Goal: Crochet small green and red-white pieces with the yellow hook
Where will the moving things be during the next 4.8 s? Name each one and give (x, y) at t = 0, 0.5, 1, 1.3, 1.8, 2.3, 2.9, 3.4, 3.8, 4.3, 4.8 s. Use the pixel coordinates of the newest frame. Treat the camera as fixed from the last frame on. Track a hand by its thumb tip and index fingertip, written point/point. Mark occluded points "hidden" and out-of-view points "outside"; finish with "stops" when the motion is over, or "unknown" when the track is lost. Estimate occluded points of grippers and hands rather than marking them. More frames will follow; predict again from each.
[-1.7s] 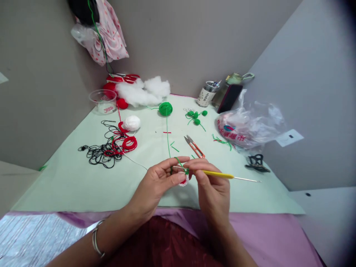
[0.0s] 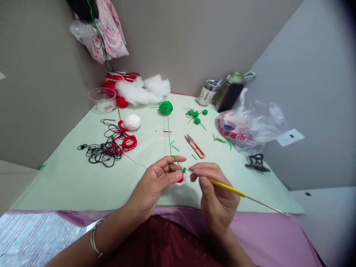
yellow crochet hook: (229, 188) (223, 173) (234, 179) (235, 192) (220, 221) (237, 190) (228, 212) (230, 187) (230, 181) (226, 212) (225, 197)
red-white crochet piece with green yarn: (181, 178) (184, 178) (182, 179) (182, 177) (181, 177) (182, 174) (179, 171) stops
left hand: (188, 171)/(186, 159) (187, 174)/(183, 149) (186, 174)/(185, 155) (184, 174)/(185, 157) (183, 174)/(182, 160) (184, 172)/(181, 156) (179, 170)/(178, 162) (182, 171)/(178, 158) stops
right hand: (198, 176)/(192, 174) (202, 169)/(196, 169) (209, 175)/(200, 175) (202, 182)/(193, 182) (193, 189)/(184, 183) (207, 180)/(197, 180) (196, 186)/(189, 182) (203, 176)/(195, 177) (204, 174)/(196, 175) (196, 187)/(188, 182) (196, 180)/(186, 180)

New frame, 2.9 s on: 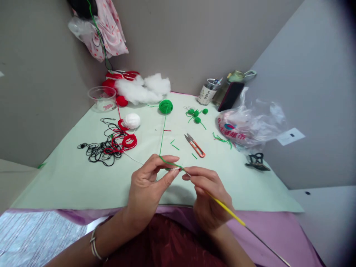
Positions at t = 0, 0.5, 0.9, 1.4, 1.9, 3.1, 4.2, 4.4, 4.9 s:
yellow crochet hook: (228, 211) (230, 186) (230, 180) (226, 211) (225, 196) (214, 168) (230, 195) (220, 217) (229, 209)
red-white crochet piece with green yarn: (179, 170) (181, 171) (181, 171) (179, 170) (179, 170) (190, 176) (188, 179) (187, 176) (187, 183)
left hand: (179, 169)/(178, 161) (182, 170)/(178, 157) (182, 169)/(178, 154) (179, 169)/(176, 158) (181, 168)/(178, 156) (191, 180)/(188, 155) (184, 174)/(196, 166) (187, 171)/(191, 159) (193, 176)/(193, 159)
right hand: (196, 185)/(189, 181) (203, 175)/(195, 176) (204, 173)/(196, 174) (196, 186)/(188, 181) (196, 179)/(186, 179) (200, 167)/(194, 170) (198, 179)/(191, 178) (193, 184)/(185, 178) (198, 184)/(191, 179)

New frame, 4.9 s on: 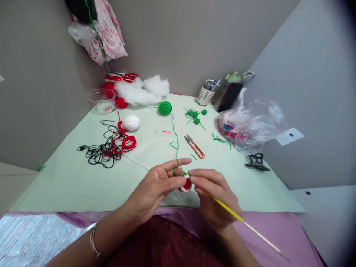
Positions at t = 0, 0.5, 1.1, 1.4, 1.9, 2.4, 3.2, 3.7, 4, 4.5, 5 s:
yellow crochet hook: (228, 210) (230, 178) (235, 178) (223, 176) (222, 172) (236, 182) (223, 213) (227, 216) (235, 205) (227, 215) (215, 219)
red-white crochet piece with green yarn: (186, 184) (187, 180) (177, 173) (183, 178) (185, 179) (182, 179) (179, 180) (180, 182) (181, 184) (182, 178) (183, 176)
left hand: (192, 177)/(192, 160) (189, 179)/(190, 160) (186, 169)/(186, 159) (188, 173)/(189, 159) (188, 176)/(187, 159) (187, 176)/(187, 160) (181, 167)/(185, 156) (178, 168)/(184, 161) (176, 167)/(184, 161) (179, 169)/(184, 160) (184, 174)/(184, 156)
right hand: (197, 185)/(190, 180) (206, 173)/(198, 175) (204, 172)/(198, 171) (197, 170)/(192, 169) (201, 169)/(194, 170) (208, 178)/(198, 179) (191, 187)/(183, 182) (193, 189)/(184, 187) (199, 188)/(189, 188) (194, 187)/(186, 183) (189, 187)/(181, 180)

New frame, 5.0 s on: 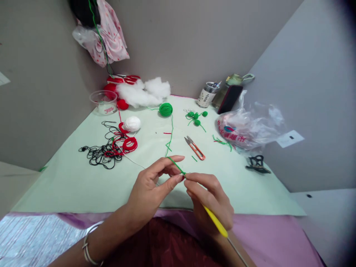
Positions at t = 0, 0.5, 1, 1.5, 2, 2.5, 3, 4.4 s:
yellow crochet hook: (216, 221) (236, 185) (210, 202) (222, 179) (230, 176) (218, 217) (229, 207) (223, 177)
right hand: (190, 189)/(181, 181) (209, 179)/(200, 180) (189, 179)/(181, 175) (196, 172)/(189, 172) (207, 175)/(196, 178) (190, 189)/(182, 183) (196, 186)/(190, 180) (206, 173)/(197, 174)

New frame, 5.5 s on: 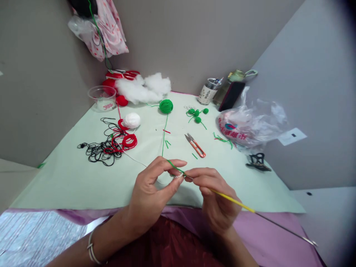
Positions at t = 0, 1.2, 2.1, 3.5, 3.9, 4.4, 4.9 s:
yellow crochet hook: (236, 202) (240, 203) (227, 212) (223, 192) (227, 176) (237, 183) (224, 219)
left hand: (181, 176)/(186, 166) (178, 171)/(187, 163) (179, 173)/(185, 165) (185, 168)/(187, 157) (188, 174)/(188, 159) (184, 175)/(186, 162) (179, 166)/(184, 157)
right hand: (201, 186)/(190, 185) (202, 185)/(192, 183) (195, 187)/(186, 182) (195, 176)/(188, 172) (201, 170)/(194, 170) (207, 178)/(198, 178) (192, 187)/(186, 182)

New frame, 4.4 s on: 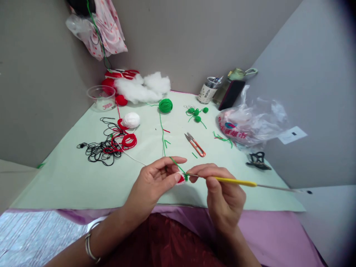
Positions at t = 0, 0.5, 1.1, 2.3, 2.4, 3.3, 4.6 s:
yellow crochet hook: (236, 182) (223, 218) (237, 204) (230, 183) (227, 190) (224, 168) (210, 212)
red-white crochet piece with green yarn: (182, 178) (179, 176) (180, 190) (186, 180) (185, 178) (185, 179) (180, 174)
left hand: (183, 174)/(186, 162) (178, 165)/(184, 157) (178, 168)/(189, 163) (187, 175)/(186, 157) (188, 175)/(187, 156) (188, 177)/(189, 159) (183, 175)/(180, 155)
right hand: (207, 177)/(198, 177) (192, 186)/(185, 181) (200, 194)/(192, 192) (204, 176)/(195, 176) (196, 176)/(189, 174) (206, 168)/(196, 171) (186, 183)/(176, 179)

